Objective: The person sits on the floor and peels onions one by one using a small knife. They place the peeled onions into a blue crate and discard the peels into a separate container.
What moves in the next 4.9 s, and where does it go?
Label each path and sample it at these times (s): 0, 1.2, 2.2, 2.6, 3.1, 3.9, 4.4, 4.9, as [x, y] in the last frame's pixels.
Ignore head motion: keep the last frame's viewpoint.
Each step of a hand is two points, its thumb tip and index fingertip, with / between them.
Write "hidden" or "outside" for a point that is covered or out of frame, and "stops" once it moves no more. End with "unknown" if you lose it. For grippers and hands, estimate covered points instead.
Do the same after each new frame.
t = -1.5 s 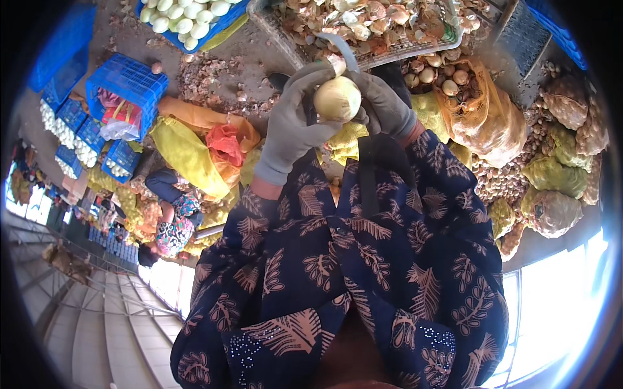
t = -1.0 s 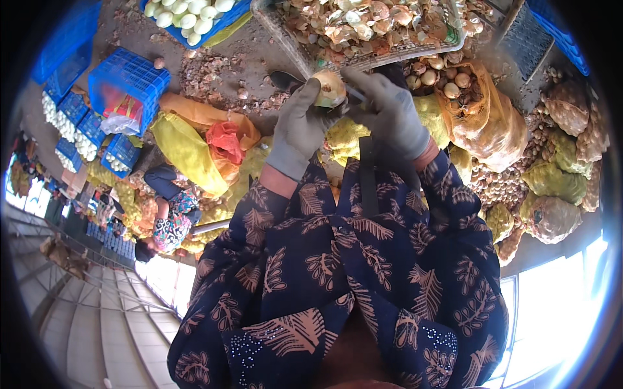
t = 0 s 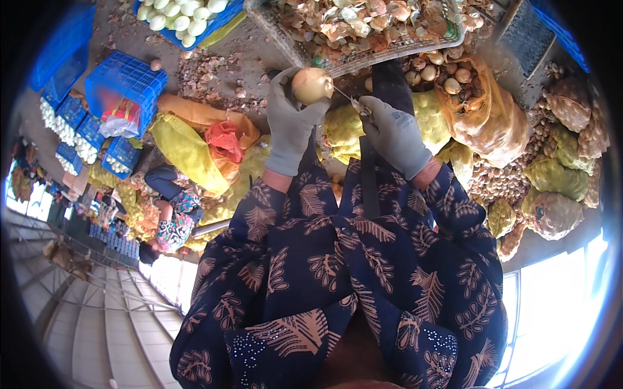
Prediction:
small curved knife: [350, 100] [375, 76] [394, 32] [361, 81] [356, 98] [350, 90] [388, 73] [384, 59]
pale yellow onion: [311, 86] [329, 100] [331, 102] [320, 92] [319, 84] [317, 82] [328, 92] [331, 96]
left hand: [327, 97]/[300, 70] [322, 102]/[323, 86] [313, 97]/[335, 81] [321, 98]/[314, 67] [328, 96]/[304, 59] [333, 91]/[301, 61] [325, 101]/[316, 74] [338, 103]/[332, 74]
right hand: [364, 120]/[363, 102] [366, 107]/[368, 92] [384, 52]/[388, 45] [358, 105]/[358, 82] [360, 123]/[359, 97] [351, 107]/[353, 93] [366, 101]/[366, 92] [359, 84]/[359, 86]

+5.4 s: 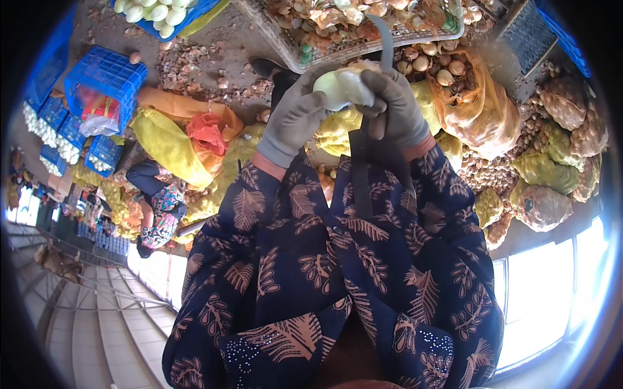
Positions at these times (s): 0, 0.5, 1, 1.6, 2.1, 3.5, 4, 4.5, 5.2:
small curved knife: [386, 47] [357, 72] [343, 89] [376, 70] [364, 64] [377, 67] [387, 43] [325, 77] [348, 102]
pale yellow onion: [333, 90] [309, 79] [310, 77] [314, 75] [323, 84] [317, 76] [280, 70] [297, 83] hidden
left hand: [326, 95]/[332, 66] [312, 84]/[302, 59] [333, 85]/[299, 55] [323, 81]/[305, 55] [340, 100]/[320, 61] [319, 90]/[316, 56] [258, 82]/[281, 54] [277, 85]/[293, 68] unknown
right hand: [375, 68]/[359, 77] [366, 95]/[371, 68] [349, 107]/[351, 81] [357, 95]/[356, 83] [352, 81]/[352, 67] [366, 91]/[361, 85] [373, 61]/[381, 48] [316, 106]/[317, 91] [338, 123]/[342, 112]

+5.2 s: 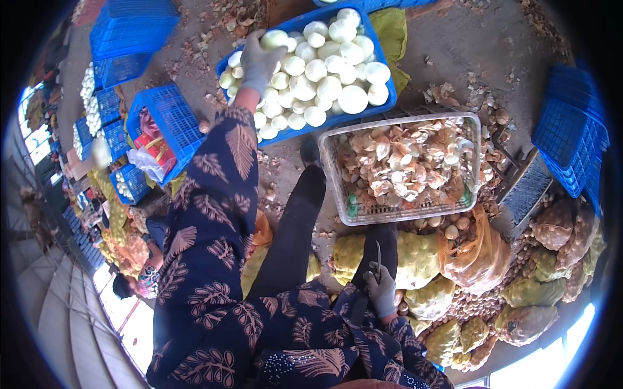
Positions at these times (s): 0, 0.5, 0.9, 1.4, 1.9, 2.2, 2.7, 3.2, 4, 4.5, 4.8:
small curved knife: [379, 259] [356, 259] [368, 267] [348, 259] [315, 250] [311, 244] [316, 201] [340, 199] [370, 264] [376, 268] [372, 272]
pale yellow onion: [274, 41] [300, 32] hidden hidden hidden hidden hidden hidden hidden hidden hidden
reddish brown onion: [204, 126] [204, 126] [204, 126] [204, 126] [211, 126] [220, 139] [244, 172] [313, 225] [367, 270] [366, 272] [374, 276]
left hand: [288, 48]/[267, 33] [300, 32]/[286, 14] [255, 162]/[245, 153] [230, 169]/[226, 167] [215, 129]/[205, 123] [219, 127]/[208, 126] [231, 173]/[243, 163] [315, 238]/[324, 210] [370, 276]/[366, 252] [369, 275]/[367, 255] [374, 281]/[374, 261]
right hand: [368, 273]/[372, 265] [344, 274]/[350, 266] [360, 285]/[368, 269] [339, 274]/[348, 264] [304, 260]/[313, 260] [298, 254]/[308, 253] [304, 223]/[310, 212] [328, 226]/[329, 217] [383, 276]/[389, 256] [383, 281]/[392, 262] [382, 284]/[391, 266]

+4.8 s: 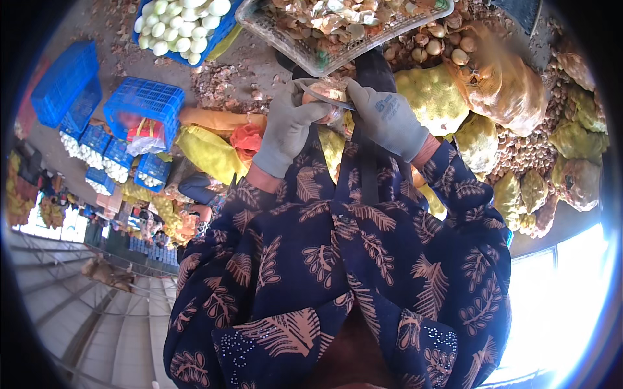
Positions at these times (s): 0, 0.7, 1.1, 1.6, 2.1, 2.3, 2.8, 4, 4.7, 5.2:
small curved knife: [329, 100] [400, 78] [379, 52] [350, 102] [323, 97] [335, 105] [386, 73] [352, 93] [348, 93] [351, 83]
reddish brown onion: [323, 101] [322, 117] [348, 107] [309, 92] [321, 94] [324, 103] [314, 100] [314, 73] stops
left hand: [325, 106]/[321, 86] [320, 126]/[308, 92] [333, 117]/[332, 78] [311, 95]/[299, 73] [325, 104]/[313, 78] [318, 103]/[320, 87] [301, 100]/[309, 84] [328, 90]/[304, 58] [322, 78]/[308, 58] [329, 79]/[305, 66]
right hand: [355, 112]/[348, 84] [390, 84]/[389, 72] [366, 90]/[344, 74] [365, 119]/[360, 84] [349, 108]/[344, 73] [360, 110]/[354, 78] [376, 95]/[379, 78] [356, 112]/[353, 83] [362, 115]/[361, 85] [352, 99]/[353, 81]

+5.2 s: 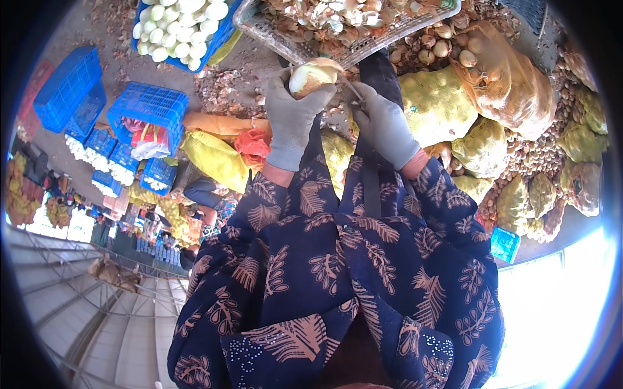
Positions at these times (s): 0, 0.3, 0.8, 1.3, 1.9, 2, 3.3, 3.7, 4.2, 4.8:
small curved knife: [352, 89] [376, 78] [386, 44] [396, 36] [364, 45] [362, 44] [365, 34] [354, 49] [406, 24] [384, 32]
reddish brown onion: [313, 80] [318, 86] [339, 93] [322, 90] [324, 90] [322, 88] [327, 73] [323, 75] [317, 73] [370, 60]
left hand: [328, 86]/[302, 72] [319, 90]/[313, 70] [339, 109]/[332, 72] [331, 98]/[320, 72] [337, 103]/[321, 72] [335, 103]/[320, 71] [328, 83]/[321, 58] [336, 89]/[310, 65] [307, 80]/[313, 58] [346, 75]/[346, 62]
right hand: [353, 107]/[354, 87] [368, 108]/[361, 99] [364, 74]/[361, 67] [368, 62]/[378, 44] [344, 74]/[345, 59] [343, 75]/[344, 60] [348, 64]/[348, 50] [340, 72]/[344, 48] [383, 57]/[388, 32] [373, 75]/[373, 38]

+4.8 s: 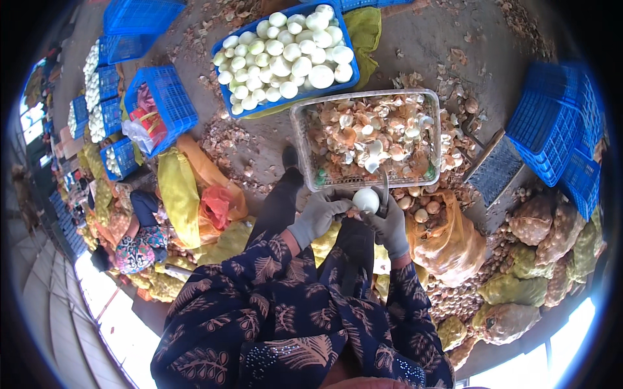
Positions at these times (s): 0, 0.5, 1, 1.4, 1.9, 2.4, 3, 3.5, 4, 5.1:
small curved knife: [385, 189] [345, 139] [314, 22] [314, 3] [308, 78] [338, 260] [327, 211] [326, 225] [323, 224] [319, 221]
reddish brown onion: [366, 201] [331, 156] [305, 30] [318, 12] hidden hidden hidden hidden hidden hidden
small brown onion: hidden hidden [244, 167] [244, 167] [244, 167] [244, 167] [244, 167] [244, 167] hidden [265, 216]
left hand: [349, 203]/[351, 195] [306, 176]/[304, 163] [284, 178]/[284, 168] [281, 174]/[282, 166] [282, 174]/[285, 164] [272, 227]/[268, 221] [275, 246]/[275, 245] [255, 198]/[251, 197] [261, 177]/[258, 173] [276, 211]/[276, 190]
right hand: [364, 212]/[375, 189] [330, 163]/[342, 142] [299, 37]/[315, 20] [313, 18]/[320, 4] [301, 88]/[303, 90] [328, 281]/[324, 274] [322, 229]/[325, 228] [318, 241]/[322, 238] [313, 239]/[317, 236] [318, 236]/[322, 218]

